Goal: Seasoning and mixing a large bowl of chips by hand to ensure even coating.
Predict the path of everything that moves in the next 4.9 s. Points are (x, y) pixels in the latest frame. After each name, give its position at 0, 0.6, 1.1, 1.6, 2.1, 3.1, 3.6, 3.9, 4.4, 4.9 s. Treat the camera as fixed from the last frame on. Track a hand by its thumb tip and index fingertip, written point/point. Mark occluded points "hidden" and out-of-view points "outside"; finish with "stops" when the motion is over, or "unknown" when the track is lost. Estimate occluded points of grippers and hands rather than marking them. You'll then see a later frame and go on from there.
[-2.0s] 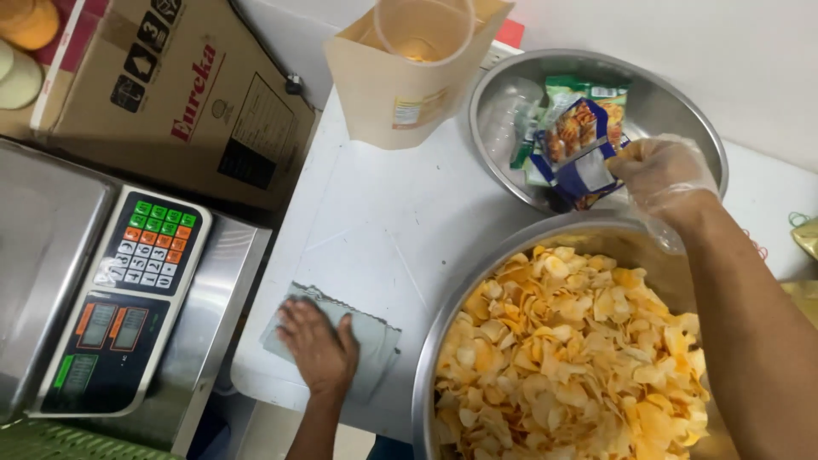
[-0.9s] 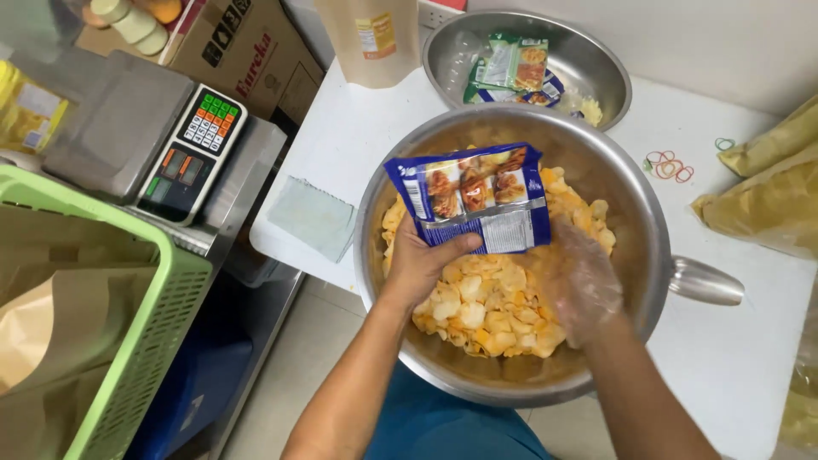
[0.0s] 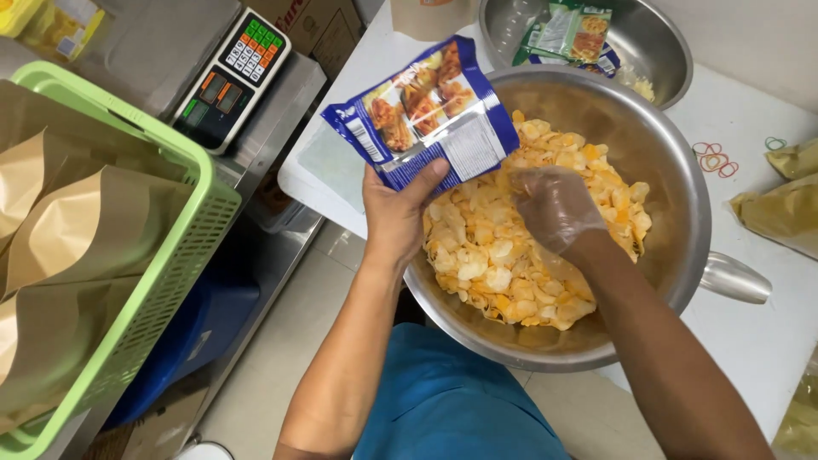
blue seasoning pouch: (424, 121) (405, 126) (358, 137) (425, 132) (391, 127) (433, 120) (389, 144) (356, 150) (384, 138) (441, 182)
pile of yellow chips: (524, 236) (524, 236) (524, 236) (524, 236) (524, 236) (539, 222) (537, 215) (528, 211) (529, 210) (536, 209)
left hand: (451, 156)/(409, 140) (427, 161)/(391, 148) (389, 162)/(351, 154) (451, 171)/(409, 151) (412, 169)/(387, 140) (446, 161)/(421, 138) (412, 163)/(380, 159) (380, 173)/(352, 167) (406, 159)/(376, 152) (451, 212)/(417, 183)
right hand: (514, 203)/(509, 199) (533, 230)/(525, 236) (470, 216)/(457, 198) (518, 180)/(506, 177) (596, 123)/(598, 124) (624, 266)/(619, 282) (453, 272)/(450, 244) (492, 196)/(500, 163) (516, 287)/(546, 258) (470, 248)/(492, 221)

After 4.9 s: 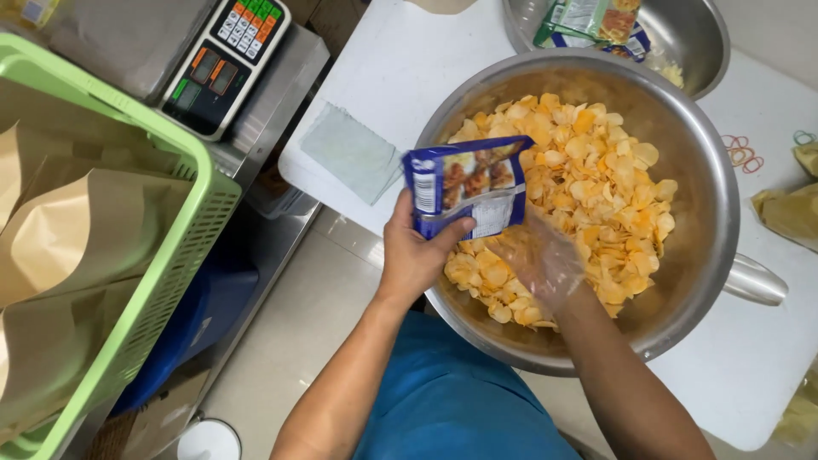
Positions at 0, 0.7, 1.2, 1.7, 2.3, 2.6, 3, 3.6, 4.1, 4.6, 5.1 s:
blue seasoning pouch: (469, 188) (392, 136) (445, 155) (399, 133) (387, 152) (366, 151) (361, 126) (403, 124) (382, 142) (397, 133) (431, 129)
pile of yellow chips: (569, 211) (569, 211) (569, 211) (569, 211) (552, 214) (539, 209) (550, 209) (556, 212) (540, 216) (550, 206) (557, 204)
left hand: (480, 222)/(442, 188) (423, 174)/(379, 153) (461, 191)/(420, 162) (431, 167)/(386, 147) (415, 185)/(369, 158) (383, 181)/(350, 157) (387, 155)/(349, 131) (429, 156)/(390, 130) (399, 175)/(374, 142) (411, 168)/(390, 134) (446, 173)/(425, 136)
right hand: (489, 249)/(510, 220) (478, 184)/(476, 180) (485, 200)/(479, 190) (495, 230)/(496, 231) (525, 158)/(530, 143) (458, 152)/(475, 145) (528, 248)/(535, 221) (512, 189)/(533, 158) (579, 126)/(584, 139) (606, 174)/(600, 174) (634, 226)/(644, 217)

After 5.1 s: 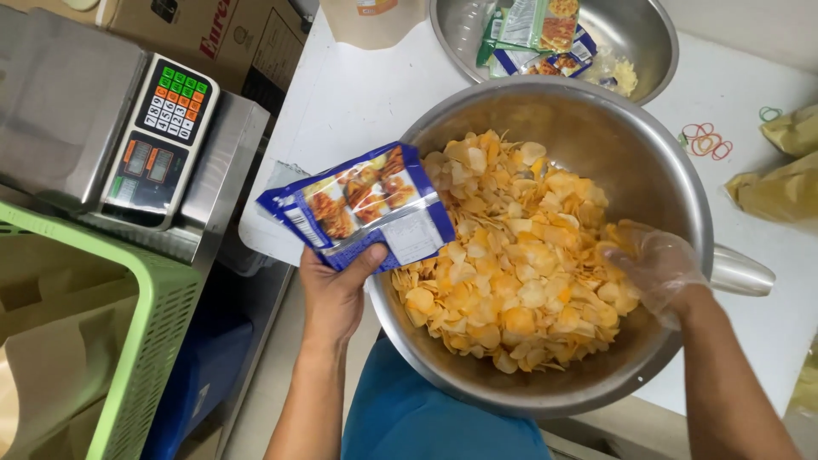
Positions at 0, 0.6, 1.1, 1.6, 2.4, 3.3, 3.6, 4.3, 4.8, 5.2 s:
blue seasoning pouch: (362, 208) (533, 249) (485, 218) (422, 204) (362, 197) (345, 201) (351, 198) (362, 204) (333, 209) (337, 212)
pile of yellow chips: (511, 253) (533, 305) (533, 305) (533, 305) (508, 252) (504, 253) (503, 258) (508, 253) (499, 240) (499, 241)
left hand: (384, 252)/(358, 214) (535, 284)/(508, 244) (510, 263)/(463, 232) (452, 245)/(405, 217) (397, 230)/(355, 204) (375, 229)/(334, 206) (382, 227)/(343, 205) (390, 234)/(354, 210) (364, 238)/(326, 220) (367, 241)/(331, 223)
right hand: (600, 250)/(612, 233) (553, 250)/(538, 242) (566, 285)/(554, 268) (537, 225)/(532, 211) (607, 222)/(615, 221) (572, 245)/(573, 236) (557, 214)/(536, 243) (585, 197)/(539, 213) (555, 266)/(565, 270) (547, 260)/(543, 284)

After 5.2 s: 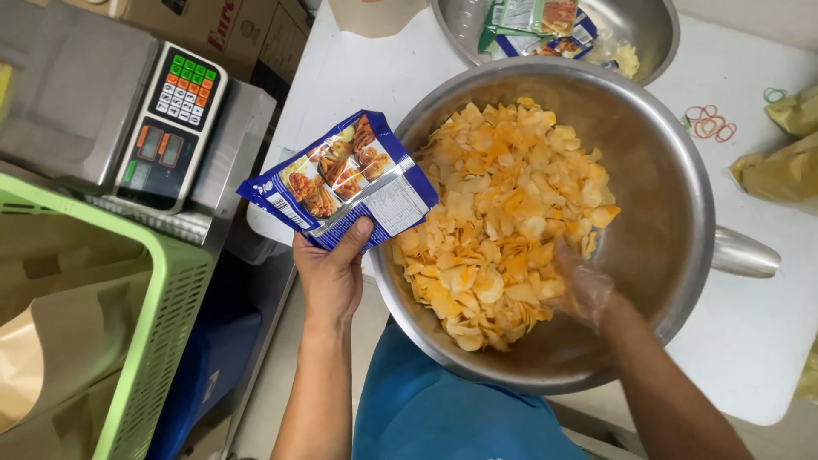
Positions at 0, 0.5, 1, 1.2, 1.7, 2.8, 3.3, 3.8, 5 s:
blue seasoning pouch: (343, 181) (344, 186) (357, 188) (370, 183) (388, 194) (364, 184) (368, 180) (331, 193) (321, 201)
pile of yellow chips: (501, 220) (506, 212) (528, 207) (522, 208) (524, 215) (515, 228) (515, 228) (515, 228) (520, 221)
left hand: (372, 210)/(336, 193) (372, 213)/(337, 196) (382, 221)/(347, 194) (398, 216)/(363, 194) (417, 228)/(376, 203) (396, 220)/(360, 203) (393, 228)/(362, 195) (362, 232)/(326, 205) (353, 223)/(318, 208)
right hand: (549, 237)/(546, 264) (431, 293)/(430, 280) (581, 292)/(571, 272) (559, 266)/(587, 237) (546, 319)/(559, 314) (502, 173)/(504, 169) (607, 163)/(581, 167) (508, 165)/(514, 174) (476, 236)/(481, 190)

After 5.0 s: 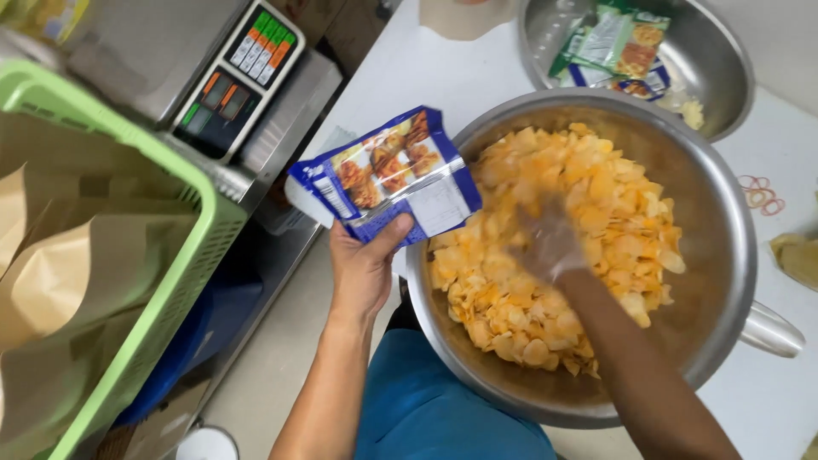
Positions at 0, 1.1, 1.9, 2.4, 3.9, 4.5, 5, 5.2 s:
blue seasoning pouch: (390, 179) (386, 149) (432, 177) (442, 209) (385, 192) (405, 206) (476, 209) (489, 222)
pile of yellow chips: (556, 245) (538, 246) (541, 253) (537, 253) (532, 246) (572, 245) (593, 263) (582, 266)
left hand: (417, 207)/(384, 185) (409, 179)/(384, 157) (457, 210)/(429, 187) (465, 238)/(440, 214) (408, 225)/(384, 204) (426, 233)/(402, 213) (492, 248)/(468, 223) (508, 260)/(480, 230)
right hand: (507, 251)/(521, 207) (592, 237)/(590, 244) (606, 273)/(612, 271) (603, 258)/(594, 286) (568, 251)/(591, 243) (507, 334)/(503, 324) (513, 318)/(543, 289) (522, 341)/(540, 336)

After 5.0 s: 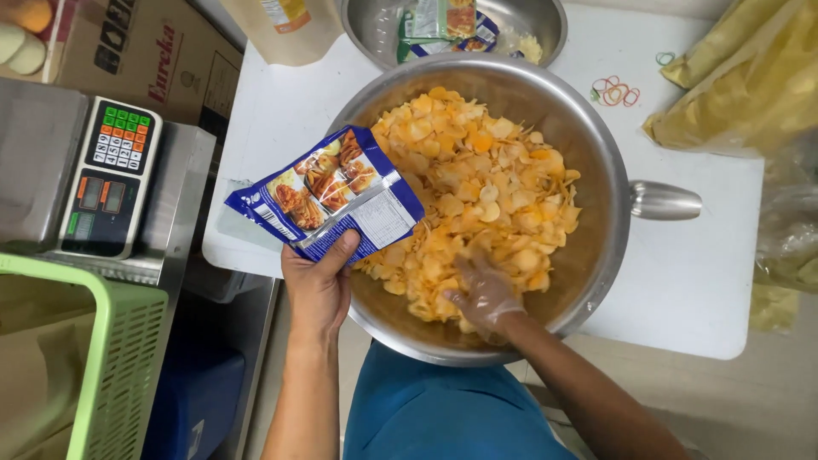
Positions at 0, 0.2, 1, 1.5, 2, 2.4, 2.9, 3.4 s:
blue seasoning pouch: (330, 197) (347, 204) (481, 206) (397, 180) (316, 188) (277, 197) (243, 214) (219, 198)
pile of yellow chips: (470, 204) (471, 212) (447, 252) (447, 252) (447, 252) (447, 252) (447, 252) (395, 215)
left hand: (359, 225)/(331, 212) (377, 230)/(345, 214) (487, 242)/(451, 212) (423, 220)/(382, 197) (350, 220)/(313, 207) (315, 227)/(277, 214) (281, 236)/(245, 226) (258, 219)/(221, 212)
right hand: (455, 285)/(476, 250) (475, 304)/(494, 293) (503, 223)/(503, 214) (558, 161)/(557, 166) (533, 206)/(525, 205) (492, 209)/(493, 218) (412, 172)/(408, 163) (474, 133)/(478, 133)

